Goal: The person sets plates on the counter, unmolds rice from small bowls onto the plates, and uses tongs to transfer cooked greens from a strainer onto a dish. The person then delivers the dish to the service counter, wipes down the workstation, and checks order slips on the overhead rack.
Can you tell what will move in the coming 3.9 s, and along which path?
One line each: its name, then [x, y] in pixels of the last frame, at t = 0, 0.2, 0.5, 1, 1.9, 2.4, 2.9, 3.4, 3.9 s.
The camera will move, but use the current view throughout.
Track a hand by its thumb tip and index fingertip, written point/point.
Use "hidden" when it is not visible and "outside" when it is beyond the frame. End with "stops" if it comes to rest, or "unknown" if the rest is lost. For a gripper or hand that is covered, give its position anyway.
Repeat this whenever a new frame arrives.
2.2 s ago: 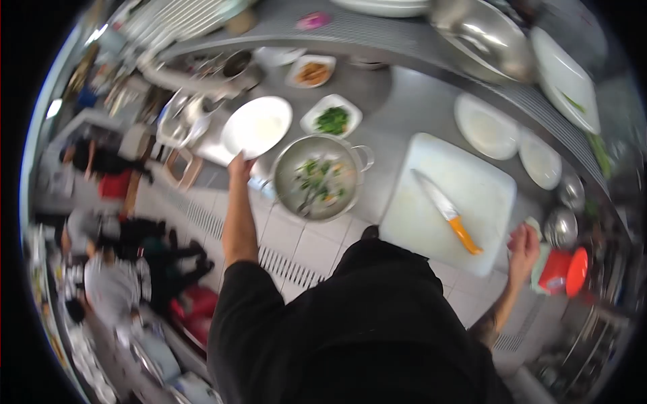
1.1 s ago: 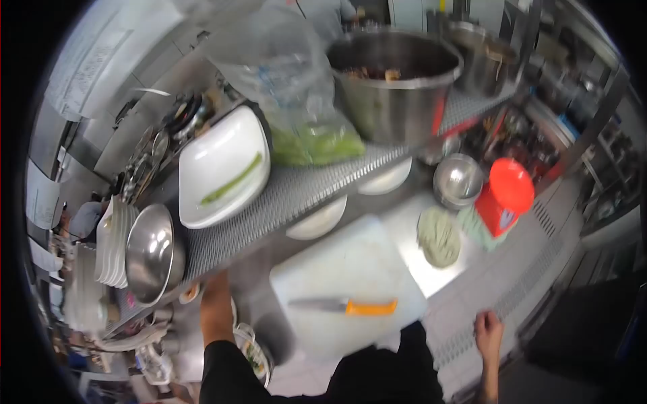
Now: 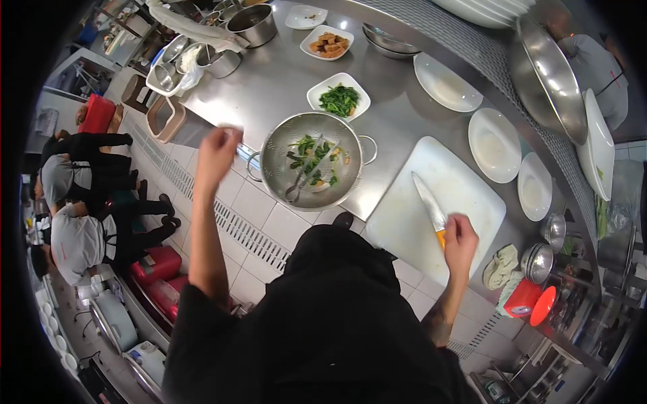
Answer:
two-handled metal strainer: [311, 161] [311, 161] [314, 155] [304, 153] [293, 92] [294, 85] [294, 82] [305, 85] [306, 90]
metal tongs: [309, 170] [309, 170] [310, 170] [310, 170] [327, 99] [329, 85] [315, 104] [338, 86] [337, 91]
portion of cooked greens: [313, 160] [313, 160] [313, 160] [303, 148] [316, 88] [316, 81] [315, 79] [323, 81] [324, 93]
left hand: [243, 130]/[244, 130] [252, 176]/[245, 171] [275, 178]/[261, 166] [246, 153]/[246, 130] [241, 72]/[247, 56] [245, 67]/[249, 54] [247, 62]/[251, 49] [260, 61]/[265, 48] [268, 59]/[273, 48]
right hand: [452, 222]/[451, 221] [373, 184]/[377, 174] [302, 173]/[308, 151] [326, 187]/[325, 172] [344, 112]/[335, 96] [336, 100]/[334, 82] [333, 110]/[321, 96] [361, 100]/[352, 85] [355, 102]/[347, 88]

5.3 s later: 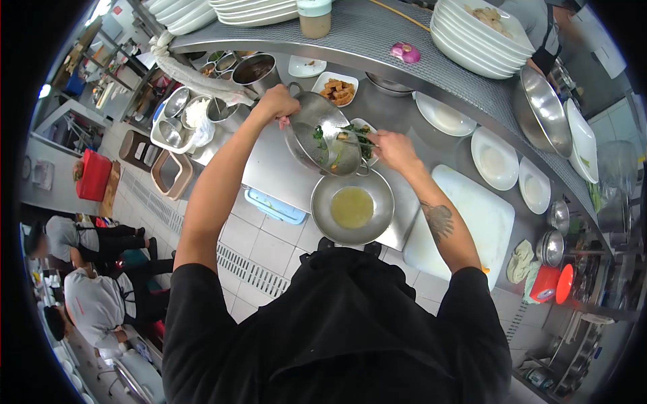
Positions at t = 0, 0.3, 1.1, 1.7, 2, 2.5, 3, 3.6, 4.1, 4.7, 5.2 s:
two-handled metal strainer: [322, 134] [322, 135] [328, 135] [307, 137] [349, 195] [348, 204] stops
metal tongs: [356, 137] [368, 137] [346, 136] [390, 132] [419, 168] [380, 218] [373, 160] [400, 159] [296, 108] hidden hidden
portion of cooked greens: [362, 141] [362, 140] [362, 140] [362, 140] [362, 140] [362, 140] [362, 140] [362, 140] [310, 145] [179, 308] [130, 265]
white square dish of greens: [363, 140] [363, 140] [363, 140] [363, 140] [363, 140] [363, 140] [363, 140] [363, 140] [308, 145] [176, 309] [126, 266]
left hand: [292, 108]/[287, 114] [294, 108]/[287, 114] [299, 105]/[292, 109] [267, 123]/[263, 109] [306, 194]/[301, 180] [310, 208]/[307, 200] [301, 207]/[299, 207] [319, 145]/[320, 145] [286, 156]/[292, 152] [181, 324]/[183, 320] [128, 280]/[128, 276]
right hand: [376, 150]/[371, 137] [381, 147]/[375, 137] [368, 150]/[362, 139] [403, 149]/[406, 132] [424, 188]/[431, 175] [397, 232]/[396, 229] [392, 174]/[391, 172] [407, 178]/[413, 164] [313, 125]/[312, 110] [161, 198]/[161, 193] [127, 253]/[128, 252]

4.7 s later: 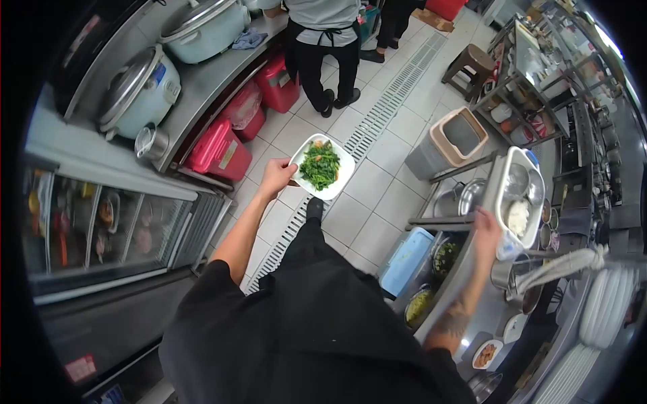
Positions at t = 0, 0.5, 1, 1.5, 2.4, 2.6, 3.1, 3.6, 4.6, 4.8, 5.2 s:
two-handled metal strainer: [408, 387] [408, 387] [408, 387] [408, 387] [408, 387] [408, 387] [419, 394] outside [412, 399] [443, 399] [421, 386]
portion of cooked greens: [319, 165] [379, 69] outside outside hidden hidden hidden hidden hidden hidden hidden
white square dish of greens: [321, 166] [382, 65] outside outside hidden hidden hidden hidden hidden hidden hidden
left hand: [297, 166]/[301, 167] [360, 64]/[364, 64] [351, 48]/[345, 51] [353, 107]/[348, 113] [356, 224]/[354, 231] [365, 307]/[364, 308] [432, 381]/[434, 379] [409, 403]/outside [411, 385]/[409, 387] [426, 385]/[430, 384] [415, 374]/[416, 369]
right hand: [479, 219]/[480, 214] [399, 78]/[398, 74] [395, 0]/outside outside [281, 99]/[283, 98] [225, 162]/[228, 160] [328, 393]/[331, 390] [335, 403]/[334, 398] [306, 399]/[307, 394] [302, 397]/[303, 392] [298, 397]/[298, 393]

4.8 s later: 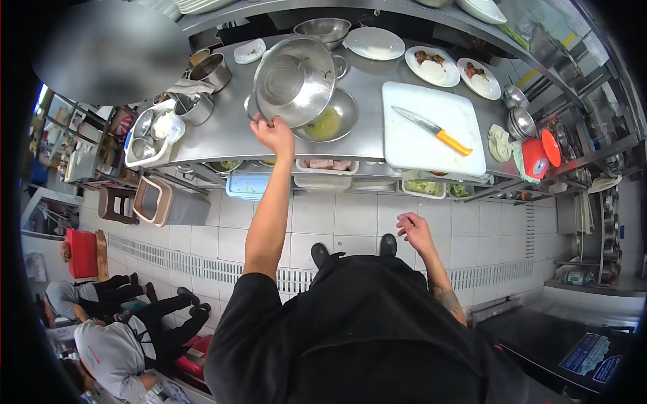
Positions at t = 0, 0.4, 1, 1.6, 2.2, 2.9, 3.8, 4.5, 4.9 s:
two-handled metal strainer: [294, 81] [313, 107] [320, 109] stops
pale green wiping cloth: [499, 142] [499, 142] [504, 133] [521, 232] [489, 141] [496, 147] [496, 147] [496, 147] [491, 139]
left hand: [277, 118]/[274, 114] [293, 128]/[288, 131] [348, 198]/[343, 198] [522, 224]/[524, 214] [327, 255]/[320, 251] [261, 72]/[259, 71] [267, 72]/[266, 68] [238, 100]/[233, 96] [243, 182]/[242, 184]
right hand: [402, 218]/[398, 219] [411, 219]/[408, 220] [497, 141]/[501, 135] [523, 222]/[519, 215] [488, 147]/[492, 135] [469, 241]/[475, 242] [448, 254]/[444, 255] [495, 219]/[493, 222] [495, 145]/[499, 136]

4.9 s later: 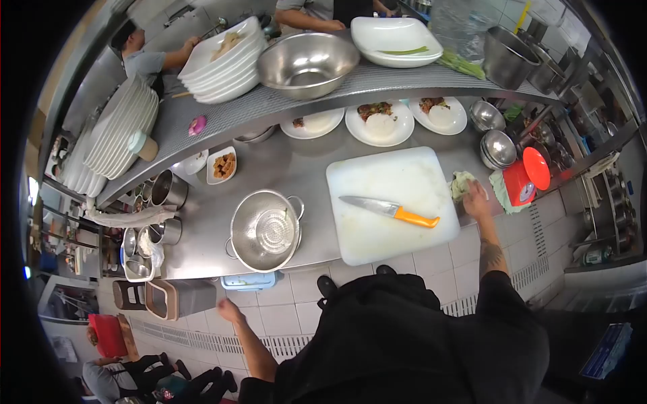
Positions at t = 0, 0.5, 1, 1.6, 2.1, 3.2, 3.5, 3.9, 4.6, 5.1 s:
left hand: [225, 298]/[226, 300] [333, 334]/[333, 336] [338, 317]/[336, 314] [342, 313]/[341, 312] [345, 316]/[345, 316] [342, 317]/[343, 318] [345, 317]/[344, 316] [359, 304]/[348, 303] [193, 24]/[194, 23] [161, 16]/[162, 17]

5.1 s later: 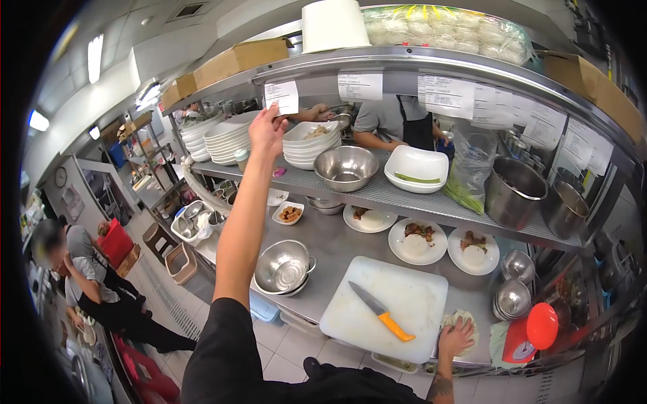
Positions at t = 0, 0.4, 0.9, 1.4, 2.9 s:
white paper order slip: [360, 86] [360, 86] [408, 105] [431, 114] [448, 104]
left hand: [276, 103]/[277, 102] [322, 106]/[328, 111] [411, 112]/[418, 119] [428, 105]/[432, 110] [452, 102]/[449, 101]

